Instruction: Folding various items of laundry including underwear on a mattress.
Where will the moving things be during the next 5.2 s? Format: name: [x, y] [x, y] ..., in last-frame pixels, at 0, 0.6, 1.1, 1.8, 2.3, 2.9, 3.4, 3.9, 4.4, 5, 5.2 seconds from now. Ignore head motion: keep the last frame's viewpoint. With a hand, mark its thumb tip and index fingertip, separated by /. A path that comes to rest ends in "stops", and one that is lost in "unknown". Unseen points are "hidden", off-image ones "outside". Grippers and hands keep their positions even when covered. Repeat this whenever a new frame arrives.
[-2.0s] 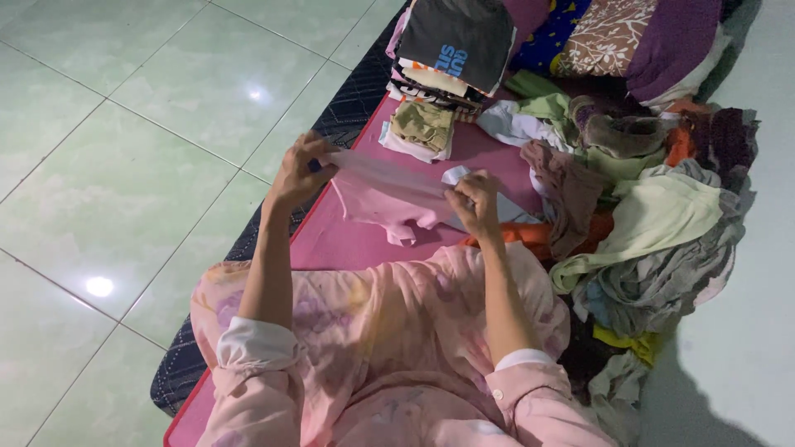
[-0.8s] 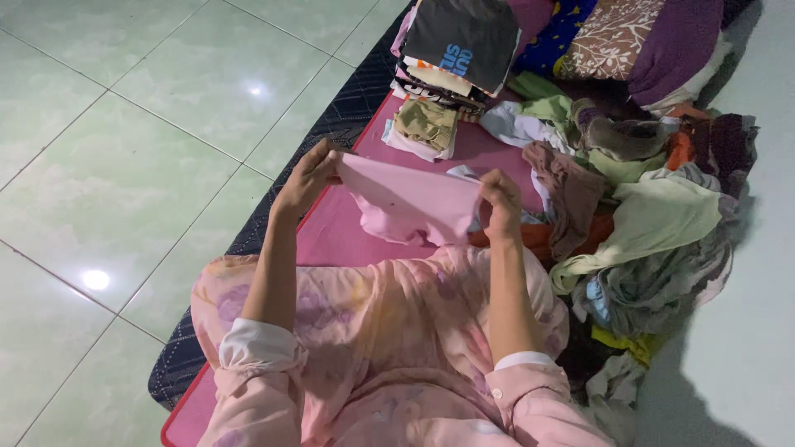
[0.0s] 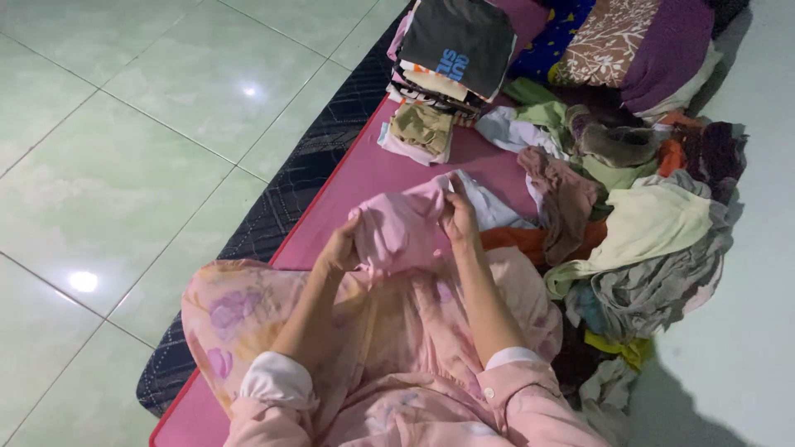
pink camisole top: [402, 227] [374, 224] [365, 222] [391, 218] [393, 222] [396, 215] [389, 208] [394, 200] [396, 197] [388, 215] [386, 217]
left hand: [348, 205]/[382, 215] [343, 208]/[358, 204] [334, 208]/[351, 197] [339, 207]/[340, 207] [380, 239]/[383, 245] [351, 202]/[356, 205] [344, 179]/[347, 180] [338, 176]/[340, 181] [321, 170]/[325, 172] [326, 190]/[332, 176] [323, 191]/[333, 189]
right hand: [456, 187]/[456, 171] [407, 206]/[389, 207] [410, 212]/[386, 219] [440, 196]/[434, 190] [432, 195]/[426, 194] [449, 199]/[448, 197] [421, 199]/[436, 185] [458, 185]/[464, 181] [468, 187]/[471, 181] [435, 201]/[435, 197] [437, 201]/[437, 202]

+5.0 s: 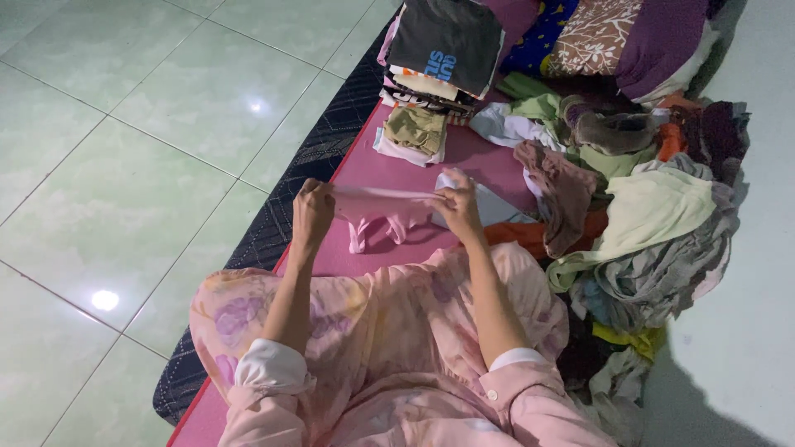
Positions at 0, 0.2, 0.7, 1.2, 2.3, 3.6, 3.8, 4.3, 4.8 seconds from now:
pink camisole top: [384, 212] [382, 215] [378, 222] [388, 225] [383, 231] [426, 117] stops
brown underwear: [560, 192] [560, 192] [560, 192] [560, 192] [560, 192] [560, 192] [560, 192] [562, 173] [446, 181]
left hand: [324, 193]/[329, 179] [321, 194]/[332, 191] [328, 200]/[329, 196] [378, 242]/[379, 229] [372, 228]/[364, 212] [391, 236]/[380, 204] [388, 237]/[378, 208] [438, 263]/[443, 243] [385, 209]/[391, 197]
right hand: [432, 198]/[432, 194] [434, 198]/[434, 199] [420, 197]/[421, 190] [413, 216]/[421, 205] [388, 226]/[408, 209] [425, 180]/[433, 152] [456, 201]/[462, 183] [547, 197]/[569, 189] [454, 194]/[463, 194]

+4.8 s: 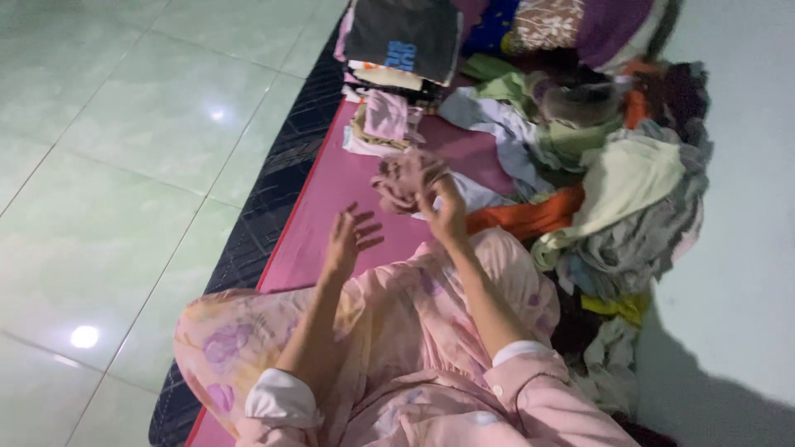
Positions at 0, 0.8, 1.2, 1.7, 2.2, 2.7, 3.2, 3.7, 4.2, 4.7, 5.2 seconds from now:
brown underwear: [407, 181] [344, 215] [352, 231] [364, 248] [361, 217] [365, 216] [349, 229] [341, 205] [354, 219] [345, 220] [330, 162]
left hand: [353, 216]/[359, 202] [357, 242]/[351, 223] [348, 221]/[331, 201] [333, 223]/[335, 222] [321, 216]/[337, 216] [318, 217]/[345, 211] [313, 223]/[303, 222] [303, 194]/[281, 199] [307, 197]/[293, 203] [291, 218]/[278, 206] [283, 191]/[284, 178]
right hand: [420, 191]/[430, 190] [384, 216]/[388, 197] [379, 222]/[386, 222] [394, 227]/[396, 217] [392, 199]/[369, 199] [406, 194]/[394, 192] [411, 200]/[407, 204] [411, 183]/[408, 182] [437, 178]/[429, 180] [413, 189]/[428, 187] [413, 177]/[415, 168]

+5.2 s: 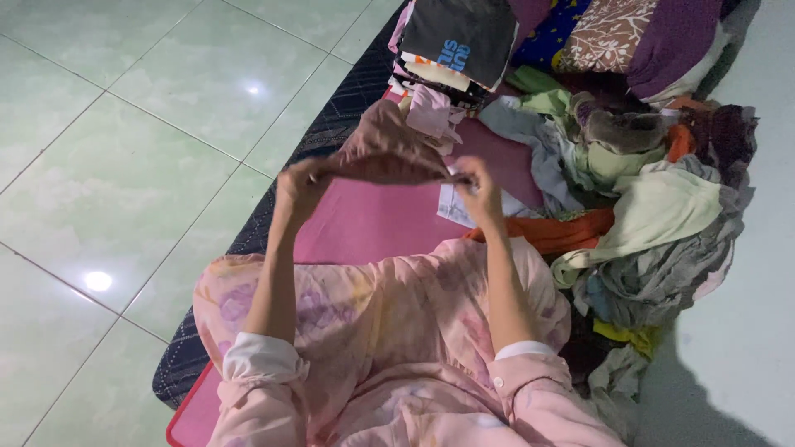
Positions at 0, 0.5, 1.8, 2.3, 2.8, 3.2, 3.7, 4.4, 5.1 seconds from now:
brown underwear: [383, 151] [385, 223] [370, 209] [380, 215] [375, 210] [407, 185] [421, 115] [421, 111] [429, 117]
left hand: [331, 173]/[334, 160] [336, 250]/[348, 244] [379, 223]/[359, 199] [376, 214]/[373, 202] [368, 211]/[358, 197] [378, 211]/[369, 195] [395, 246]/[382, 202] [392, 245]/[382, 204] [521, 257]/[522, 237]
right hand: [456, 180]/[460, 171] [444, 234]/[440, 226] [381, 215]/[392, 195] [389, 208]/[395, 186] [382, 215]/[395, 187] [424, 180]/[429, 160] [427, 117]/[430, 106] [432, 121]/[440, 108] [611, 219]/[630, 214]

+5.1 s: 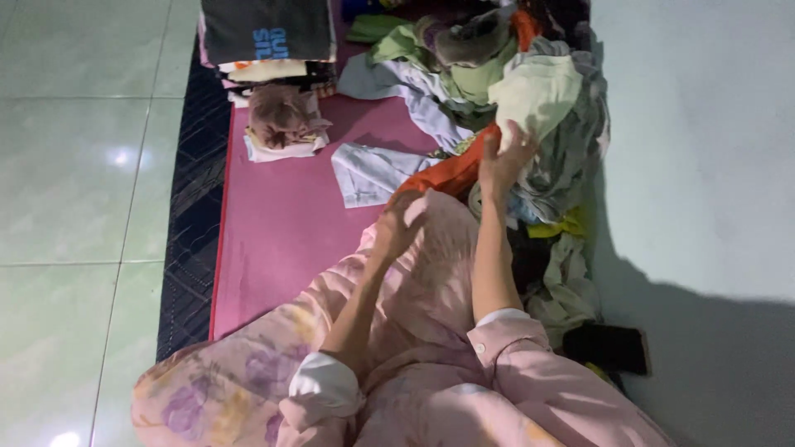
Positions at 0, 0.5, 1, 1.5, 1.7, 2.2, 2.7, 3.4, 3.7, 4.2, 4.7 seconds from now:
cream camisole top: [537, 99] [534, 109] [428, 147] [314, 210] [291, 229] [303, 257] [294, 260] [280, 260] [269, 241] [239, 199] [312, 248]
grey garment: [554, 168] [554, 168] [511, 132] [472, 162] stops
left hand: [425, 214]/[417, 194] [464, 235]/[462, 216] [384, 189]/[386, 177] [260, 225]/[285, 207] [248, 239]/[242, 222] [288, 247]/[284, 242] [270, 247]/[262, 234] [234, 249]/[235, 249] [170, 257]/[173, 263] [128, 246]/[107, 242] [273, 255]/[262, 250]
right hand: [488, 136]/[502, 123] [521, 147]/[535, 150] [425, 147]/[437, 144] [333, 202]/[321, 182] [320, 213]/[311, 198] [285, 248]/[272, 229] [288, 251]/[284, 244] [298, 248]/[303, 245] [308, 213]/[310, 205] [320, 156]/[323, 157] [323, 216]/[329, 211]

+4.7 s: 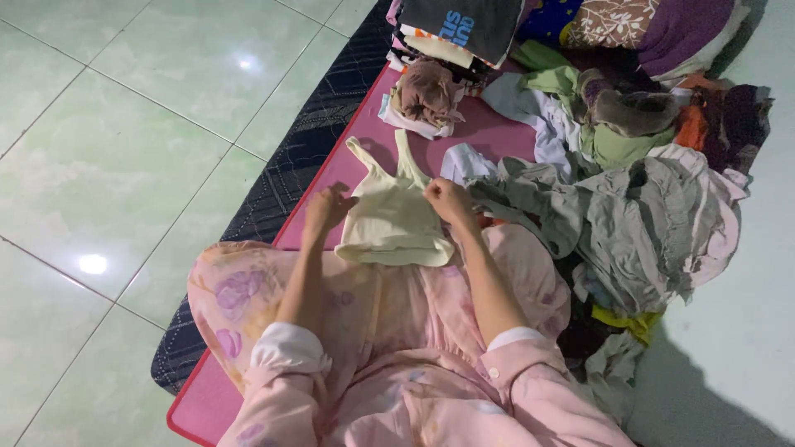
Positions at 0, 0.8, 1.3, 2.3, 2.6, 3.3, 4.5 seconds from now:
cream camisole top: [393, 217] [392, 208] [383, 195] [387, 194] [385, 196] [370, 199] [384, 197]
left hand: [361, 206]/[352, 197] [345, 198]/[341, 182] [329, 164]/[328, 159] [348, 215]/[346, 196] [377, 222]/[378, 200] [348, 195]/[341, 189] [374, 203]/[363, 187]
right hand: [422, 195]/[427, 194] [442, 181]/[448, 185] [465, 158]/[460, 162] [435, 206]/[441, 193] [421, 201]/[437, 190] [366, 215]/[362, 191] [403, 188]/[411, 174]

